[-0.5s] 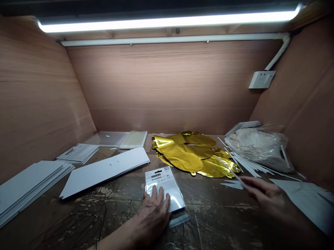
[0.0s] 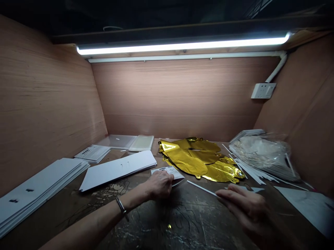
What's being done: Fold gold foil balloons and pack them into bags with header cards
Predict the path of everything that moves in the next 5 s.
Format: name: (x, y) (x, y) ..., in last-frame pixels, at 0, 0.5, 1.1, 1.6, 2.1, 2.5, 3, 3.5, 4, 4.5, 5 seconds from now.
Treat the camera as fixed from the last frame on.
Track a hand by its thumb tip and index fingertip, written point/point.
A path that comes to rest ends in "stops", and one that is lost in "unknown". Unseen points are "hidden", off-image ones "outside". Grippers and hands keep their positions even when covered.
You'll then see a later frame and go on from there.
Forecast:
clear bag with printed header card: (169, 176) (170, 176) (173, 185) (176, 191) (174, 192) (176, 194) (176, 193) (175, 192) (174, 195) (177, 198) (177, 200)
thin white straw: (205, 190) (191, 178) hidden hidden hidden hidden hidden hidden hidden hidden hidden
left hand: (168, 185)/(171, 186) (170, 181)/(172, 184) (177, 203)/(179, 197) (179, 215)/(182, 207) (177, 214)/(178, 209) (178, 215)/(180, 209) (178, 218)/(181, 212) (176, 216)/(178, 210) (177, 218)/(176, 212) (189, 203)/(186, 186) (189, 201)/(186, 186)
right hand: (222, 197)/(216, 201) (204, 182)/(205, 193) (195, 191)/(195, 198) (193, 199)/(198, 200) (195, 212)/(194, 209) (196, 206)/(199, 210) (197, 208)/(198, 209) (196, 211)/(194, 216) (204, 221)/(198, 230) (201, 228)/(202, 240) (194, 232)/(193, 241)

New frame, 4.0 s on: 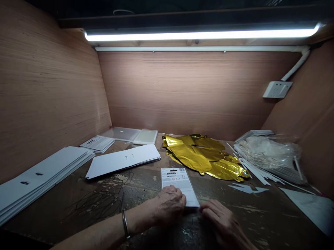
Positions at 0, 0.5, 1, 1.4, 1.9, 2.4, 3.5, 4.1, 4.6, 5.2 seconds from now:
clear bag with printed header card: (179, 188) (181, 192) (180, 193) (180, 192) (180, 200) (185, 202) (179, 188) stops
left hand: (181, 211)/(180, 205) (193, 197)/(190, 180) (193, 196)/(190, 180) (193, 196)/(188, 179) (193, 204)/(190, 187) (202, 208)/(196, 189) (193, 192)/(190, 177) (193, 192)/(189, 178) (189, 192)/(190, 185) (175, 214)/(178, 211)
right hand: (209, 215)/(202, 223) (206, 221)/(206, 233) (198, 225)/(197, 233) (202, 220)/(200, 225) (203, 229)/(202, 226) (218, 234)/(208, 238) (199, 208)/(198, 215) (200, 239)/(203, 249) (262, 204)/(251, 188) (198, 198)/(199, 208)

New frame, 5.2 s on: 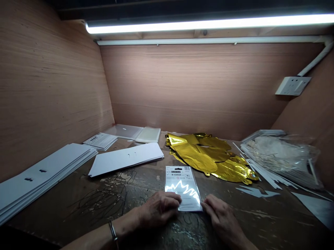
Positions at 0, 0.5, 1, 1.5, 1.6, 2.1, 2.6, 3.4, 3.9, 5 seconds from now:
clear bag with printed header card: (182, 189) (181, 191) (168, 166) (100, 137) stops
gold foil balloon: (193, 154) (193, 154) (193, 154) (193, 154) (193, 154) (193, 154) (187, 147) (193, 154) (196, 159) (194, 160)
left hand: (181, 218)/(183, 214) (176, 203)/(181, 205) (160, 187)/(166, 173) (107, 132)/(107, 131) (107, 133)/(107, 133) (139, 129)/(141, 126) (168, 131)/(171, 133) unknown

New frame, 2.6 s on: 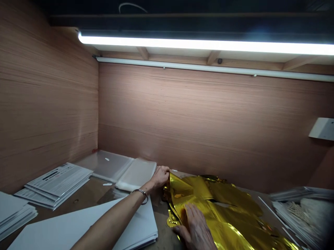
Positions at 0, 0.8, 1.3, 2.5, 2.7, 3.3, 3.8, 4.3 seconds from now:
gold foil balloon: (196, 208) (209, 228) (216, 244) (210, 240) (215, 245) outside outside outside
right hand: (180, 226)/(183, 206) (198, 239)/(198, 215) outside (239, 202)/(243, 204) (254, 208)/(265, 218) outside unknown

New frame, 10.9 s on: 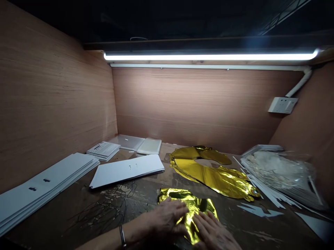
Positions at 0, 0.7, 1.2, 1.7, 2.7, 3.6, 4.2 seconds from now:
gold foil balloon: (189, 212) (199, 218) (205, 226) (205, 217) (203, 212) (205, 216) (205, 209)
left hand: (186, 230)/(188, 211) (182, 223)/(174, 216) outside/(207, 245) (198, 204)/(190, 206) (184, 227)/(201, 223) outside/(213, 227) (200, 225)/(206, 212)
right hand: (201, 242)/(193, 217) (200, 243)/(190, 226) outside (216, 226)/(220, 238) (210, 240)/(194, 220) (221, 243)/(209, 233) (222, 222)/(216, 220)

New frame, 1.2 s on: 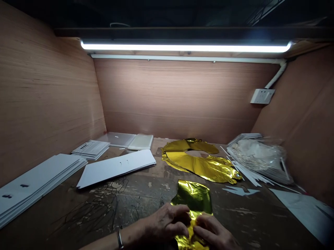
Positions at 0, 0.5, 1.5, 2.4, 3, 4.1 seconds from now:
gold foil balloon: (192, 210) (193, 202) (191, 197) (193, 201) (193, 195) (192, 200)
left hand: (190, 233)/(193, 226) (186, 191)/(180, 194) (174, 213)/(189, 207) (201, 230)/(200, 209) (188, 209)/(194, 197) (182, 199)/(181, 207)
right hand: (203, 238)/(192, 231) (203, 208)/(206, 218) (197, 221)/(183, 206) (207, 222)/(197, 215) (208, 205)/(203, 203) (205, 206)/(206, 214)

